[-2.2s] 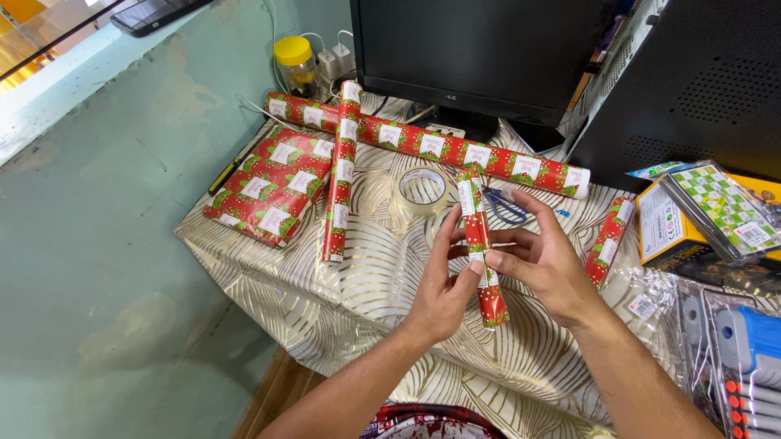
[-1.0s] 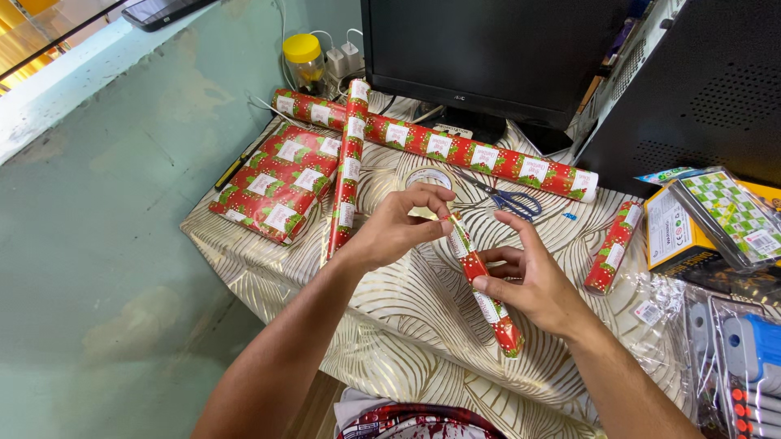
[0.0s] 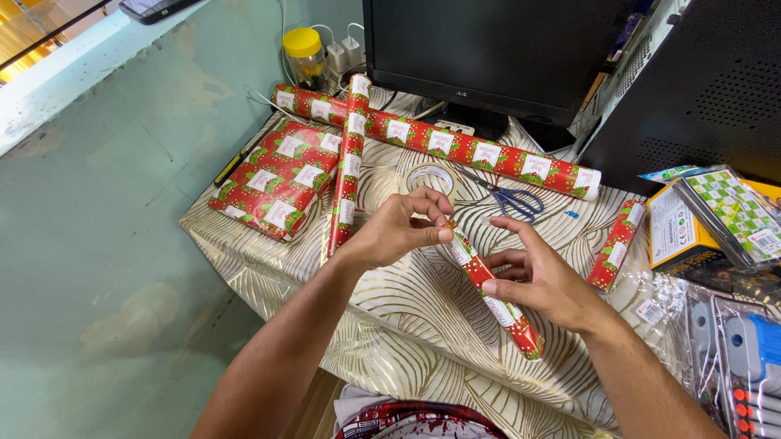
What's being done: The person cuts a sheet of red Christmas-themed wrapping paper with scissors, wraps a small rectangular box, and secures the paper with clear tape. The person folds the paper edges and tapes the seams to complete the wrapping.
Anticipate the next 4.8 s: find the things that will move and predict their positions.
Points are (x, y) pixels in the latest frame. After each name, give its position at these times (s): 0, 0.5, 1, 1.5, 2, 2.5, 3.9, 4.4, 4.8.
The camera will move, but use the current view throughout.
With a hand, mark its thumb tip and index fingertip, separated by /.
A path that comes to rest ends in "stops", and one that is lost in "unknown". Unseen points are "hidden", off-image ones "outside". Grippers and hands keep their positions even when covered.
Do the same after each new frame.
small box wrapped in red Christmas paper: (491, 288) (493, 288) (498, 293) (503, 296) (504, 295) (506, 296) (505, 299) (501, 298) (495, 272)
left hand: (451, 237)/(444, 237) (453, 232)/(448, 231) (461, 248)/(453, 245) (460, 241)/(468, 240) (460, 239)/(465, 242) (462, 238)/(466, 241) (461, 240)/(466, 244) (456, 241)/(460, 245) (447, 236)/(449, 239)
right hand: (485, 287)/(493, 224) (482, 286)/(496, 225) (489, 288)/(502, 232) (506, 253)/(507, 220) (478, 243)/(481, 247) (478, 244)/(480, 249) (477, 246)/(484, 230) (479, 264)/(478, 247) (476, 271)/(477, 246)

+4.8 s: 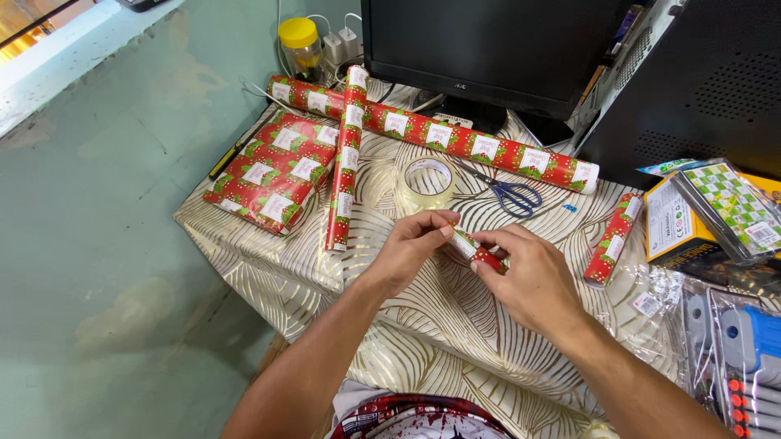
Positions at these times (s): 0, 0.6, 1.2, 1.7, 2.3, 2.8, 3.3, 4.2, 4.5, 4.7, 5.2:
roll of clear tape: (428, 182) (430, 179) (453, 160) (447, 178) (431, 185) (418, 180) (428, 177) (437, 202) (438, 198) (437, 182) (436, 188)
left hand: (446, 230)/(448, 233) (428, 195)/(423, 180) (453, 194)/(443, 182) (428, 162)/(425, 141) (425, 145)/(425, 148) (408, 140)/(407, 140) (418, 133)/(420, 132) (438, 179)/(444, 173) (434, 167)/(453, 123) (414, 140)/(418, 110) (428, 149)/(426, 148)
right hand: (475, 265)/(476, 240) (450, 269)/(454, 245) (482, 182)/(474, 178) (453, 196)/(449, 193) (437, 195)/(434, 194) (423, 196)/(423, 198) (440, 190)/(434, 186) (454, 182)/(435, 173) (444, 173)/(437, 167) (438, 157)/(434, 154) (438, 161)/(431, 153)

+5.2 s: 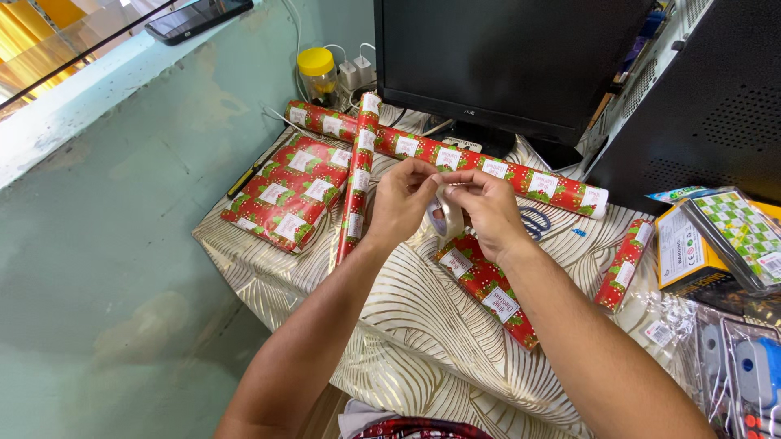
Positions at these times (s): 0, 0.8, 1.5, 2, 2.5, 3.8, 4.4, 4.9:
roll of clear tape: (445, 213) (446, 212) (430, 210) stops
blue-handled scissors: (528, 218) (528, 218) (503, 205) (510, 205) (509, 192) (490, 184) (506, 199) (495, 202)
left hand: (438, 176)/(436, 174) (440, 165)/(434, 165) (432, 163)/(428, 164) (432, 162)/(430, 165) (434, 161)/(433, 166) (436, 163)/(436, 166) (427, 160)/(425, 151) (405, 169)/(400, 153)
right hand: (448, 187)/(441, 180) (447, 177)/(450, 172) (526, 231)/(541, 218) (532, 232)/(537, 218) (532, 212)/(538, 214) (516, 205)/(524, 203) (516, 220)/(536, 212) (506, 221)/(526, 212)

